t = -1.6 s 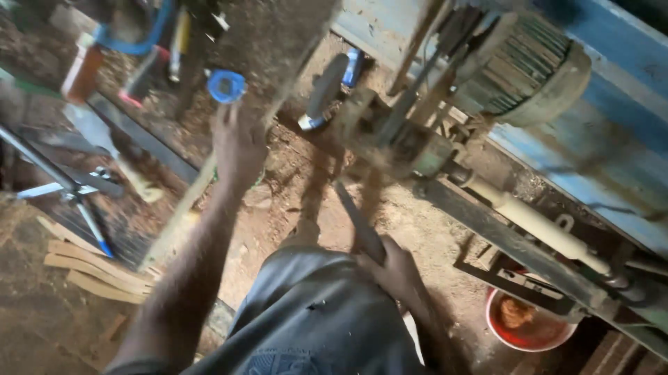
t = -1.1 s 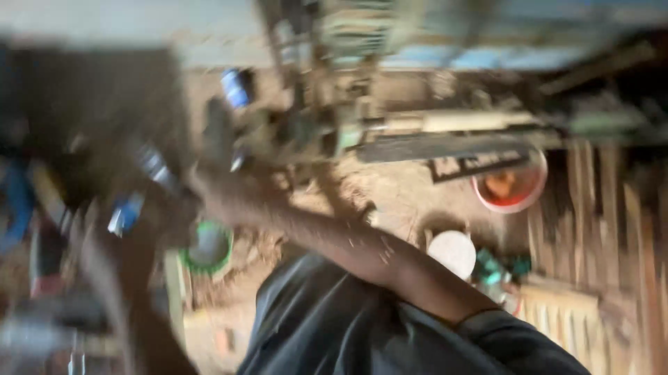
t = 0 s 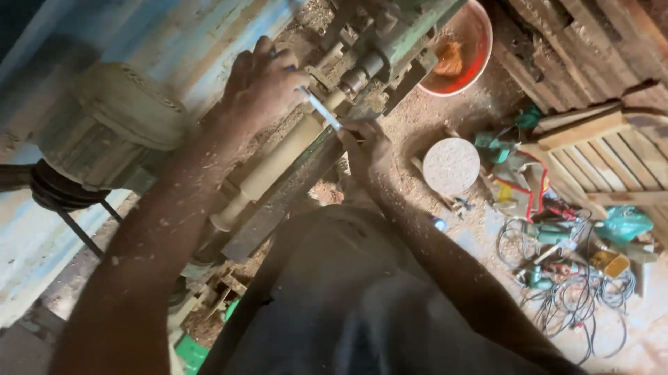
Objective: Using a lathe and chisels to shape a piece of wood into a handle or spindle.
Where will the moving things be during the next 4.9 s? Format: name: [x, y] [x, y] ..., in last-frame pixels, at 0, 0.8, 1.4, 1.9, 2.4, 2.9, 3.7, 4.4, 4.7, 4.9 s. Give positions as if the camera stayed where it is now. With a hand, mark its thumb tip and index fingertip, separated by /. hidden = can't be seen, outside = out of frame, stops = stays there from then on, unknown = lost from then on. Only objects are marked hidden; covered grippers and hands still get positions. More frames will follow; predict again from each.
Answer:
blue tape measure: [284, 69] [297, 73] [295, 71] [295, 73] [291, 77] [280, 75] [240, 140] [243, 139] [238, 140] [233, 213]
left hand: [303, 105]/[302, 89] [314, 100]/[312, 83] [314, 102]/[312, 84] [315, 105]/[312, 87] [312, 106]/[311, 90] [306, 113]/[309, 97] [258, 167]/[255, 157] [260, 171]/[257, 158] [258, 174]/[254, 161] [246, 232]/[244, 187]
right hand: [346, 129]/[347, 129] [349, 130]/[352, 130] [349, 129]/[351, 129] [351, 130]/[353, 131] [349, 134]/[351, 133] [347, 140]/[349, 137] [298, 191]/[298, 192] [299, 194]/[301, 194] [297, 198]/[299, 198] [266, 237]/[261, 234]

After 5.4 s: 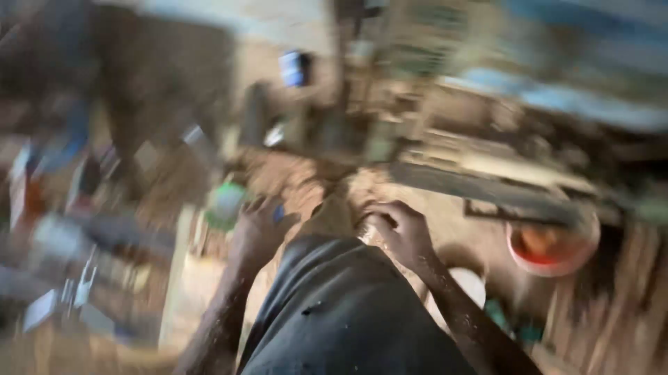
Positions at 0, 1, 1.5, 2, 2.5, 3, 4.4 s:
blue tape measure: [277, 214] [166, 234] [166, 234] [166, 234] [166, 234] hidden hidden
pointed flat steel chisel: [205, 152] [293, 195] [438, 178] [443, 171] [443, 177] [438, 173] [457, 174]
left hand: [294, 219]/[277, 203] [282, 180]/[300, 172] [426, 158]/[442, 166] [429, 157]/[448, 173] [439, 163]/[454, 184] [432, 162]/[446, 175] [449, 163]/[463, 178]
right hand: [370, 220]/[367, 210] [332, 237]/[338, 216] [449, 205]/[444, 206] [454, 203]/[445, 207] [434, 216]/[435, 212] [454, 211]/[450, 206] [470, 214]/[462, 214]

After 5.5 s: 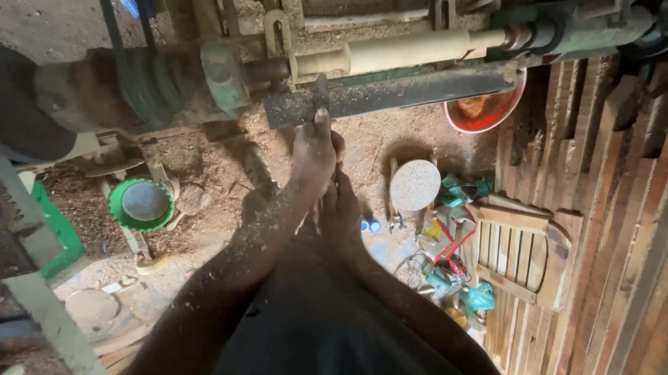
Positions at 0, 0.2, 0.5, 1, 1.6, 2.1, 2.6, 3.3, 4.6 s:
pointed flat steel chisel: [324, 127] [327, 126] [330, 124] [331, 123] [318, 122] [316, 126] [308, 123] [244, 142] [207, 153]
left hand: [322, 111]/[338, 136] [322, 110]/[339, 130] [322, 109]/[338, 117] [326, 110]/[346, 130] [310, 109]/[328, 128] [311, 113]/[327, 129] [305, 115]/[324, 132] [230, 134]/[253, 139] [204, 141]/[225, 154]
right hand: [330, 179]/[331, 167] [345, 173]/[342, 168] [354, 168]/[349, 163] [327, 179]/[322, 174] [340, 172]/[336, 167] [321, 189]/[326, 175] [326, 175]/[323, 167] [274, 211]/[274, 187] [230, 218]/[220, 200]

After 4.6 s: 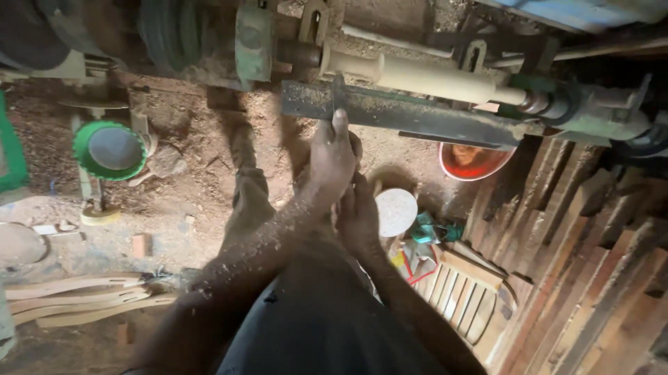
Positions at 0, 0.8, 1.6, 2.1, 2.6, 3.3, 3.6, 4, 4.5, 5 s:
pointed flat steel chisel: [341, 125] [354, 115] [346, 118] [347, 115] [404, 133] [442, 184] [469, 177] [475, 177] [390, 187] [212, 270]
left hand: [342, 112]/[352, 131] [343, 102]/[354, 113] [342, 106]/[357, 127] [342, 104]/[357, 118] [440, 123]/[444, 148] [497, 163]/[505, 175] [538, 162]/[537, 174] [530, 162]/[531, 169] [379, 186]/[387, 183] [74, 362]/[93, 337]
right hand: [336, 194]/[345, 174] [378, 166]/[367, 162] [350, 181]/[353, 166] [368, 174]/[362, 162] [432, 187]/[421, 181] [481, 232]/[482, 221] [509, 225]/[506, 217] [534, 220]/[528, 207] [442, 235]/[437, 203] [205, 329]/[178, 303]

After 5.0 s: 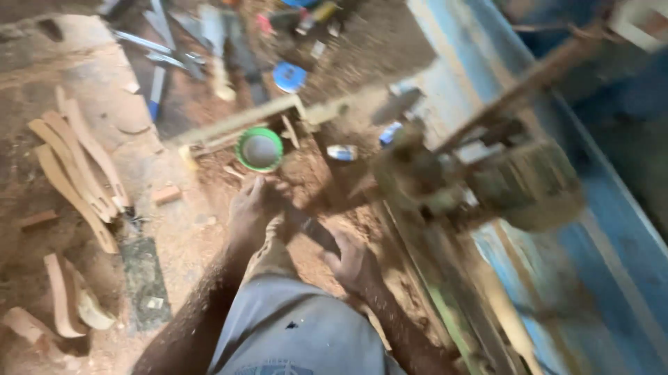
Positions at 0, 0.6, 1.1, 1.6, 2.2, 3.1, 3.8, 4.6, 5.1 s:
pointed flat steel chisel: [311, 229] [248, 84] [269, 75] [269, 75] [269, 75] [269, 75] hidden hidden hidden
narrow dark steel chisel: hidden [143, 56] [141, 39] [177, 65] [182, 48] hidden hidden hidden hidden
round-nosed flat steel chisel: [246, 60] [246, 60] [246, 60] [246, 60] [262, 80] [389, 241] [464, 355] [486, 347] [488, 351]
left hand: [261, 179]/[277, 181] [174, 115]/[175, 114] [135, 81]/[138, 81] [149, 59]/[151, 54] [168, 11]/[171, 11] [425, 229]/[430, 228] [552, 373]/outside outside outside
right hand: [320, 255]/[327, 224] [226, 85]/[234, 65] [177, 79]/[181, 76] [229, 118]/[225, 114] [254, 92]/[262, 83] [404, 290]/[408, 279] outside outside outside

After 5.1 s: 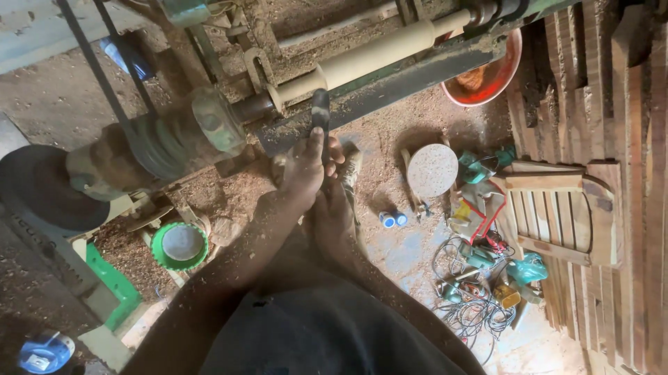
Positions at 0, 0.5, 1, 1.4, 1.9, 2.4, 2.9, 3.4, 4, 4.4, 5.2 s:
round-nosed flat steel chisel: [320, 141] [313, 138] [317, 136] [318, 131] [312, 131] [312, 126] [307, 121] [301, 120] [289, 123] [295, 127] [290, 125]
left hand: [317, 129]/[334, 146] [312, 129]/[328, 144] [310, 129]/[331, 140] [313, 125]/[336, 139] [310, 126]/[334, 140] [302, 130]/[325, 153] [306, 120]/[330, 132] [298, 116]/[325, 132] [294, 123]/[312, 133] [297, 134]/[313, 140] [295, 126]/[314, 134]

